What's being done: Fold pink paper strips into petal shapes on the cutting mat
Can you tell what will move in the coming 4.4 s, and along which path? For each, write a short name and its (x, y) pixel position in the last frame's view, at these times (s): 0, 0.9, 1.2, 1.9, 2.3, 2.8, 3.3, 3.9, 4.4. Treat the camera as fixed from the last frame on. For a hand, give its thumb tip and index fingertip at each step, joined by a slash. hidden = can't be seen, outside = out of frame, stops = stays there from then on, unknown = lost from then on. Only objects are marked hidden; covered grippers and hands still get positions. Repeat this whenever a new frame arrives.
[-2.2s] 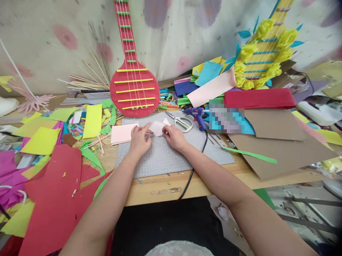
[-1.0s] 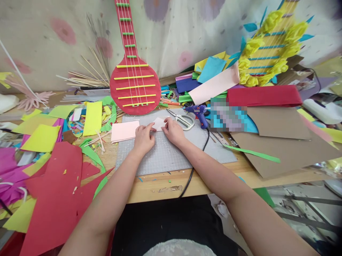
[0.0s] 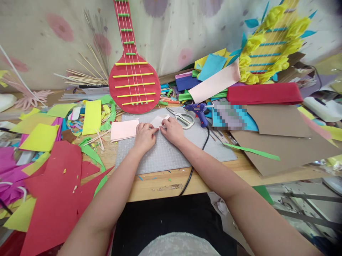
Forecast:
left hand: (153, 135)/(159, 130) (154, 135)/(162, 130) (153, 135)/(161, 130) (155, 135)/(162, 129) (152, 131)/(156, 125) (149, 132)/(148, 116) (151, 135)/(152, 121) (146, 135)/(154, 119) (153, 133)/(154, 119)
right hand: (161, 126)/(162, 125) (161, 127)/(162, 125) (167, 127)/(164, 125) (166, 127)/(163, 127) (164, 127)/(162, 127) (163, 133)/(158, 128) (166, 130)/(159, 125) (167, 129)/(160, 124) (159, 135)/(157, 126)

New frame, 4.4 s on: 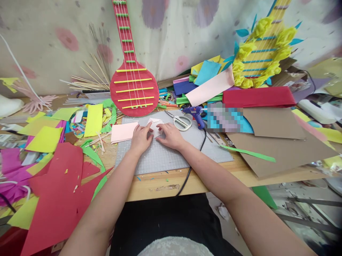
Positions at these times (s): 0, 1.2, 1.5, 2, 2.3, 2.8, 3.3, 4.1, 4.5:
left hand: (152, 135)/(153, 122) (153, 133)/(156, 123) (150, 134)/(159, 123) (156, 131)/(159, 120) (157, 130)/(156, 119) (156, 129)/(154, 119) (157, 130)/(157, 126) (160, 132)/(157, 130) (159, 132)/(157, 131)
right hand: (158, 138)/(156, 128) (163, 135)/(157, 126) (166, 133)/(160, 124) (162, 131)/(159, 124) stops

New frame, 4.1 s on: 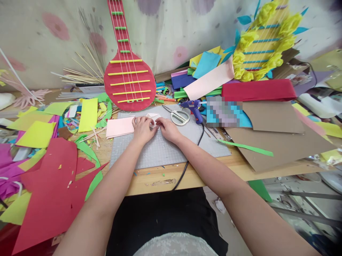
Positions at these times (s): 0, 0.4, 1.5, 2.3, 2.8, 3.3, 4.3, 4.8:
right hand: (161, 126)/(154, 123) (159, 127)/(155, 123) (160, 124)/(155, 119) (159, 123)/(157, 123) (157, 124)/(156, 124) (157, 126)/(156, 124) (159, 127)/(156, 124) (165, 121)/(161, 119)

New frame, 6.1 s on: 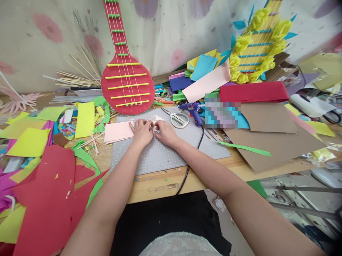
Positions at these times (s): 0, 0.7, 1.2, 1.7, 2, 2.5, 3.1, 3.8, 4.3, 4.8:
small folded pale pink paper: (155, 122) (155, 125) (149, 125) (150, 125) (151, 124) stops
left hand: (151, 128)/(153, 126) (143, 129)/(150, 119) (141, 131)/(143, 121) (144, 132)/(145, 120) (144, 130)/(146, 122) (146, 128)/(148, 122) (146, 129)/(148, 122) (149, 132)/(152, 124) (149, 129)/(149, 121) (150, 128)/(147, 119)
right hand: (157, 132)/(154, 128) (165, 128)/(161, 124) (157, 134)/(155, 133) (156, 131)/(155, 132) (160, 128)/(158, 129) (226, 125)/(228, 122) (206, 130)/(203, 129) (162, 131)/(159, 125) (160, 128)/(159, 123) (160, 128)/(159, 124)

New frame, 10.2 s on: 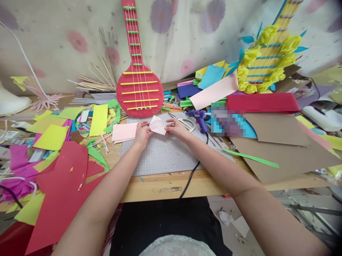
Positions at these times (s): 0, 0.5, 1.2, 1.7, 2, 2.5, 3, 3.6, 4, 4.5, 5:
small folded pale pink paper: (158, 126) (164, 131) (162, 132) stops
left hand: (150, 129)/(147, 123) (154, 135)/(159, 128) (155, 136)/(157, 128) (156, 133)/(155, 127) (155, 132)/(153, 124) (155, 133)/(153, 125) (157, 132)/(160, 132) (157, 133)/(160, 132) (153, 134)/(158, 126) (155, 131)/(157, 128) (157, 132)/(157, 130)
right hand: (165, 129)/(167, 122) (169, 124)/(163, 124) (168, 135)/(165, 130) (166, 132)/(166, 126) (166, 131)/(167, 126) (167, 131)/(165, 130) (166, 131)/(164, 131) (167, 132)/(163, 131) (169, 132)/(165, 127) (168, 132)/(162, 129) (164, 130)/(162, 128)

